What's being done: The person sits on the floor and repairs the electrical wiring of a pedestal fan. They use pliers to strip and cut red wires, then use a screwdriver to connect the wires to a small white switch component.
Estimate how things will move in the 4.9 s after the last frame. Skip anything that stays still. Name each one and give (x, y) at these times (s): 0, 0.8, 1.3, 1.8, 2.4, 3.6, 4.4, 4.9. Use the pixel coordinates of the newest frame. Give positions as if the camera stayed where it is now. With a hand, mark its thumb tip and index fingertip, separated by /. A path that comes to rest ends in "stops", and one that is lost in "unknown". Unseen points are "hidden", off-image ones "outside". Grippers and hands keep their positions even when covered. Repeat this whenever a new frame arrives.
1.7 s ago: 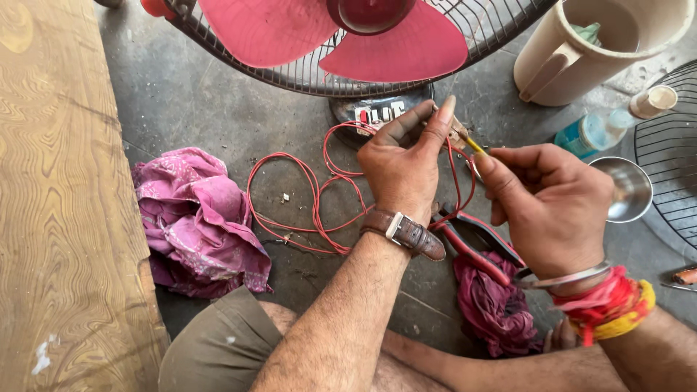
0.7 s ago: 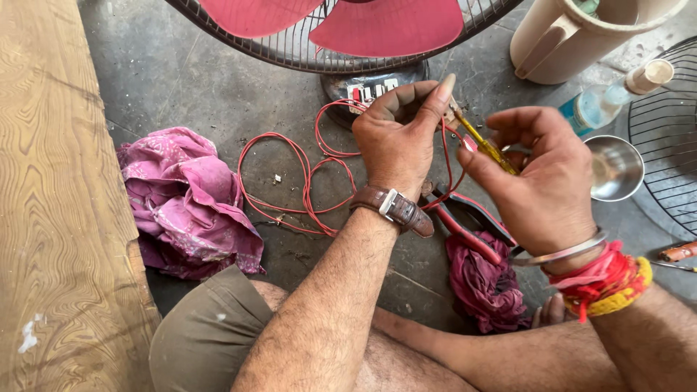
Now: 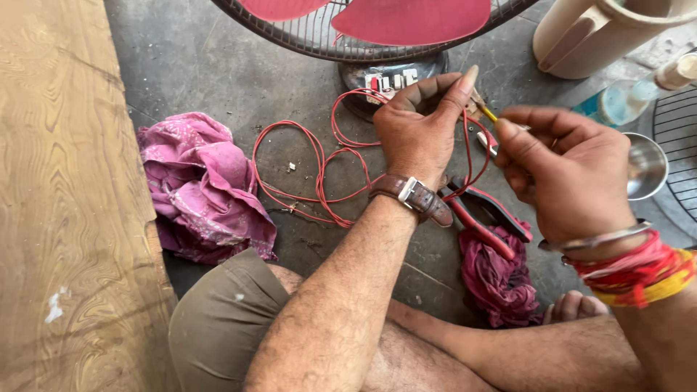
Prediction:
yellow-handled screwdriver: (493, 119) (487, 122) (484, 119) (483, 122) (481, 123) (482, 125) (492, 139) (516, 117)
small white plug component: (473, 103) (468, 111) (464, 110) (464, 112) (465, 117) (465, 114) (465, 111) (462, 104)
long red electrical wire: (320, 177) (325, 173) (325, 171) (327, 170) (325, 169) (331, 167) stops
left hand: (471, 77)/(461, 76) (466, 82)/(459, 83) (460, 82)/(451, 85) (461, 85)/(453, 86) (462, 88)/(453, 88) (462, 87)/(453, 88) (462, 87)/(455, 86) (442, 87)/(449, 91)
right hand: (503, 129)/(505, 119) (497, 131)/(496, 130) (481, 137)/(495, 123) (487, 132)/(496, 126) (480, 135)/(496, 134) (497, 127)/(500, 139) (506, 127)/(499, 143) (478, 131)/(508, 118)

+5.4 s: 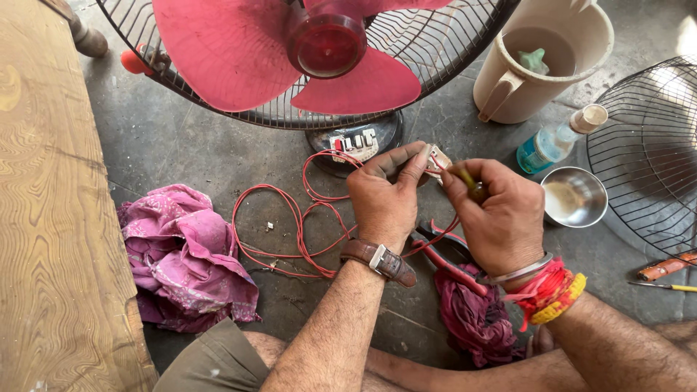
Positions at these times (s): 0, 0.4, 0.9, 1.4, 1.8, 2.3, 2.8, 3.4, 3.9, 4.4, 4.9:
yellow-handled screwdriver: (468, 181) (494, 162) (484, 170) (491, 165) (462, 171) (465, 167) (477, 159) (468, 163) (470, 166) (466, 183) (463, 186)
small white plug component: (437, 162) (439, 167) (433, 165) (437, 166) (431, 166) (430, 165) (433, 163) (426, 162) (434, 163) (421, 157) (424, 157)
left hand: (426, 151)/(422, 146) (427, 155)/(425, 149) (418, 153)/(418, 145) (419, 151)/(421, 158) (417, 154)/(416, 160) (407, 149)/(413, 159) (412, 148)/(419, 157) (403, 145)/(414, 151) (418, 149)/(426, 156) (400, 143)/(410, 154) (398, 143)/(412, 155)
right hand: (445, 177)/(456, 169) (460, 169)/(459, 177) (452, 176)/(444, 168) (458, 170)/(455, 167) (446, 179)/(444, 188) (451, 175)/(453, 177) (456, 169)/(461, 167) (448, 177)/(448, 172) (451, 174)/(450, 172) (457, 182)/(460, 161) (447, 190)/(450, 174)

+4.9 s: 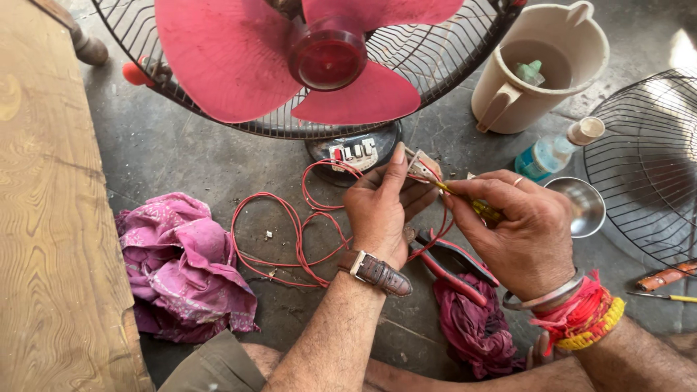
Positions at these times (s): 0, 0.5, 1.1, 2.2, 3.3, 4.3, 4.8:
yellow-handled screwdriver: (463, 197) (465, 200) (447, 190) (436, 193) (453, 204) (440, 194) (456, 200)

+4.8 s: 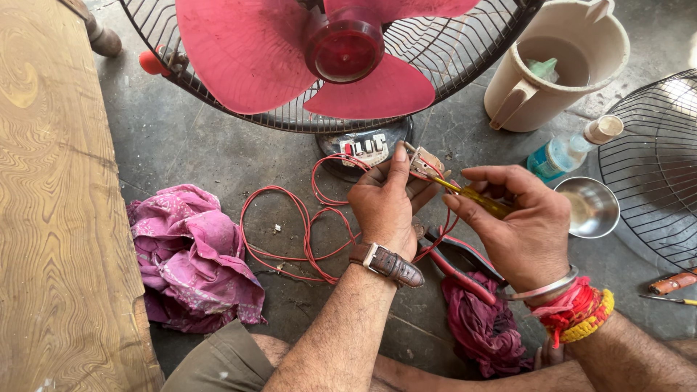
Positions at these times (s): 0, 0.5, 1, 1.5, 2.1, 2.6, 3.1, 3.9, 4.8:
yellow-handled screwdriver: (468, 195) (464, 195) (452, 191) (459, 193) (468, 195) (467, 192) (486, 176) (489, 168) (490, 164)
small white plug component: (426, 164) (427, 165) (426, 166) (425, 166) (424, 166) (420, 164) (443, 175) (447, 180) (462, 183)
long red electrical wire: (307, 228) (307, 228) (308, 228) (307, 229) (308, 228) (308, 227) (312, 228) (319, 225) (322, 226)
left hand: (400, 149)/(413, 161) (399, 150)/(411, 160) (400, 150)/(412, 162) (400, 150)/(413, 160) (398, 151)/(409, 159) (394, 153)/(407, 157) (420, 161)/(430, 173) (437, 162)/(439, 174) (455, 172)/(448, 186)
right hand: (453, 198)/(467, 176) (453, 199)/(462, 183) (463, 191)/(462, 186) (455, 197)/(466, 181) (451, 204)/(460, 185) (454, 203)/(458, 182) (460, 187)/(462, 175) (471, 186)/(474, 152) (475, 175)/(473, 170)

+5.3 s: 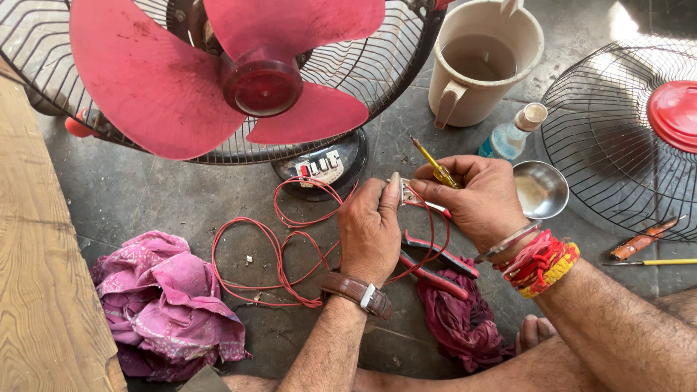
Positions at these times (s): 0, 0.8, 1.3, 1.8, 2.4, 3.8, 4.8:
yellow-handled screwdriver: (437, 168) (435, 166) (430, 174) (421, 200) (458, 152) (437, 174) (433, 168)
small white plug component: (409, 193) (404, 188) (404, 195) (387, 179) (374, 174) (366, 208) (407, 147)
left hand: (397, 179)/(392, 202) (394, 177)/(395, 201) (397, 179)/(391, 206) (377, 171)/(386, 193) (365, 170)/(378, 191) (349, 209)/(361, 207) (397, 173)/(392, 172)
right hand: (418, 186)/(419, 175) (419, 182)/(417, 177) (418, 191)/(420, 185) (409, 216)/(419, 210) (433, 164)/(428, 172) (409, 202)/(401, 190) (413, 185)/(409, 192)

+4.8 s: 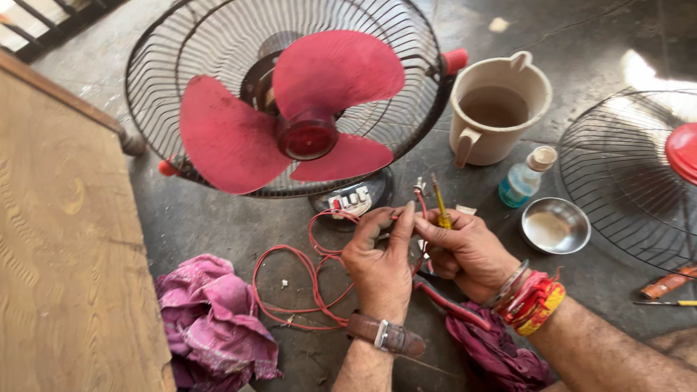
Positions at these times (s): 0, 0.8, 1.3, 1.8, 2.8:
yellow-handled screwdriver: (441, 205) (437, 225) (449, 262) (442, 261) (442, 261)
small white plug component: (419, 186) (434, 217) (434, 217) hidden hidden
long red electrical wire: (315, 280) (300, 292) (301, 282) (305, 280) (299, 277)
left hand: (409, 210)/(405, 208) (391, 209)/(392, 200) (397, 201)/(392, 196) (427, 214)/(419, 207) (418, 228)/(412, 225)
right hand: (425, 219)/(422, 225) (431, 228)/(429, 254) (442, 272)/(460, 272) (433, 213)/(426, 201) (455, 188)/(449, 190)

